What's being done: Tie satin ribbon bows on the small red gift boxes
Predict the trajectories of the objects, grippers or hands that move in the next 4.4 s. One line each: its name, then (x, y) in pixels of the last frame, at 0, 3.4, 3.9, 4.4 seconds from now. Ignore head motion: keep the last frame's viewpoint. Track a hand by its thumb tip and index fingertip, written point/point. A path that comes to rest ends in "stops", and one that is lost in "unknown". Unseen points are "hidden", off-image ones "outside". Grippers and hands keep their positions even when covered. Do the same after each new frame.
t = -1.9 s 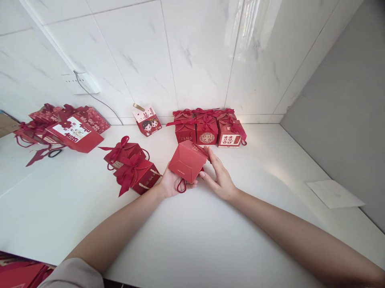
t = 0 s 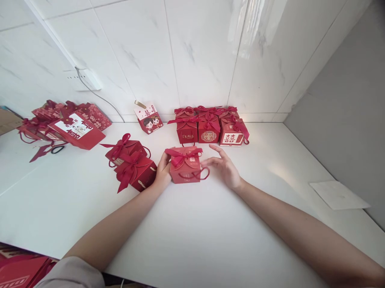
right hand: (219, 161)/(210, 147) (211, 167)/(210, 167) stops

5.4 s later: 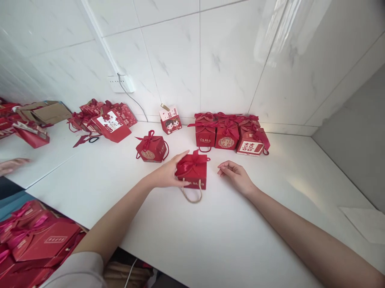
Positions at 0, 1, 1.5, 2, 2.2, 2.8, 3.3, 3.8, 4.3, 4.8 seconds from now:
red bow box with gold rope handle: (192, 171) (191, 143) stops
cartoon wedding couple gift box: (170, 121) (170, 121) (161, 117) (204, 156) (211, 171) (212, 164) (211, 164) (211, 164) (207, 162) (217, 154)
left hand: (188, 184)/(188, 149) (164, 117)/(156, 115) (150, 108)/(149, 110) (188, 146)/(186, 144) (200, 164)/(202, 160) (201, 168)/(205, 162) (203, 170)/(206, 159) (202, 169)/(204, 159) (197, 163)/(193, 151) (205, 173)/(205, 165)
right hand: (221, 166)/(220, 168) (220, 165)/(218, 167) (219, 165)/(217, 168) (222, 162)/(219, 165) (233, 162)/(221, 159) (224, 162)/(216, 158) (222, 166)/(216, 158) (222, 164)/(216, 158) (220, 167)/(218, 154) (231, 154)/(224, 153)

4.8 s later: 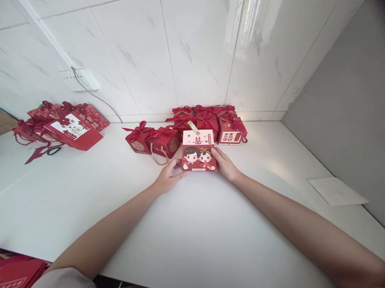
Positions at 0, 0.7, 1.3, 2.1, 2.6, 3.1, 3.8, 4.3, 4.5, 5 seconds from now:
cartoon wedding couple gift box: (199, 150) (198, 158) (201, 150) (190, 157) (194, 157) (194, 150) stops
left hand: (188, 172)/(188, 163) (181, 168)/(186, 169) (180, 165)/(184, 161) unknown
right hand: (212, 149)/(205, 149) (208, 155)/(207, 145) (213, 153)/(220, 137) (200, 167)/(198, 147) (201, 168)/(200, 145) (203, 164)/(206, 144) (207, 158)/(201, 149) stops

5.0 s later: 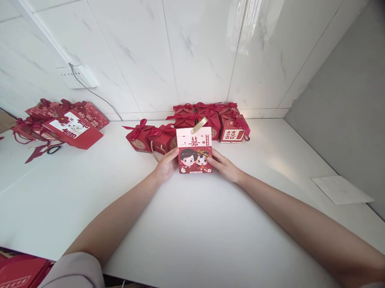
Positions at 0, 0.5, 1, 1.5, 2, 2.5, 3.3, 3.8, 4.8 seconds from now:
cartoon wedding couple gift box: (195, 150) (196, 150) (197, 149) (196, 149) (196, 149) (199, 146) (201, 140) (184, 158) (197, 165)
left hand: (179, 150)/(186, 146) (180, 151)/(186, 147) (169, 146)/(191, 151) (174, 148)/(191, 151) (173, 147)/(191, 151) (165, 144)/(186, 146) (173, 145)/(190, 148) (172, 149)/(181, 148) (192, 163)/(192, 157)
right hand: (208, 158)/(200, 147) (206, 171)/(202, 146) (208, 159)/(205, 145) (208, 159)/(205, 146) (208, 158)/(206, 144) (210, 157)/(206, 148) (213, 159)/(210, 146) (209, 171)/(197, 173) (213, 156)/(216, 149)

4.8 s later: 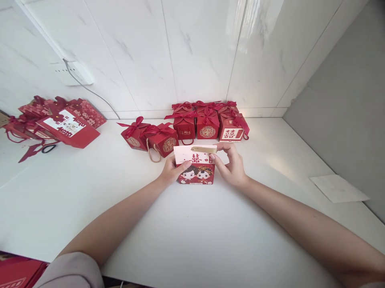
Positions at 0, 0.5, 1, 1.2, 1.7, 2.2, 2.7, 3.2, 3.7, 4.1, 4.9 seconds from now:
cartoon wedding couple gift box: (196, 165) (197, 170) (196, 170) (196, 170) (197, 172) (200, 177) (197, 166) (196, 155) (198, 154) (190, 165) (193, 169)
left hand: (191, 163)/(191, 156) (195, 161)/(193, 157) (194, 160)/(192, 157) (194, 160)/(192, 157) (195, 162)/(196, 157) (196, 165)/(198, 165) (187, 153)/(187, 151) (181, 152)/(185, 149) (184, 154)/(186, 146) (187, 152)/(186, 145) (190, 156)/(190, 161)
right hand: (212, 156)/(215, 148) (212, 158)/(215, 142) (212, 157)/(210, 150) (213, 158)/(211, 151) (205, 162)/(205, 149) (205, 163)/(201, 148) (214, 149)/(210, 139) (213, 150)/(206, 147) (215, 151)/(208, 146) (208, 163)/(204, 149) (204, 165)/(195, 154)

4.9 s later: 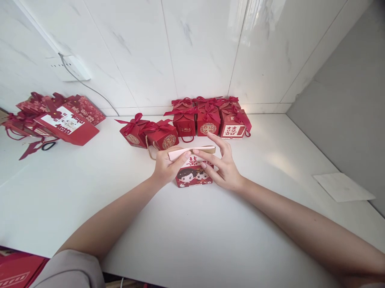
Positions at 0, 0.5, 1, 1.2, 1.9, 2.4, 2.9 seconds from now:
cartoon wedding couple gift box: (193, 167) (192, 168) (192, 168) (192, 169) (193, 160) (190, 149) (200, 154)
left hand: (190, 154)/(190, 159) (190, 154)/(191, 158) (190, 154)/(191, 155) (193, 157)/(192, 151) (179, 150)/(187, 148) (174, 144)/(182, 143) (178, 145)/(189, 151)
right hand: (204, 163)/(195, 152) (203, 167)/(195, 155) (208, 165)/(214, 143) (209, 164)/(212, 141) (210, 152)/(197, 152) (204, 164)/(203, 138) (211, 153)/(215, 135)

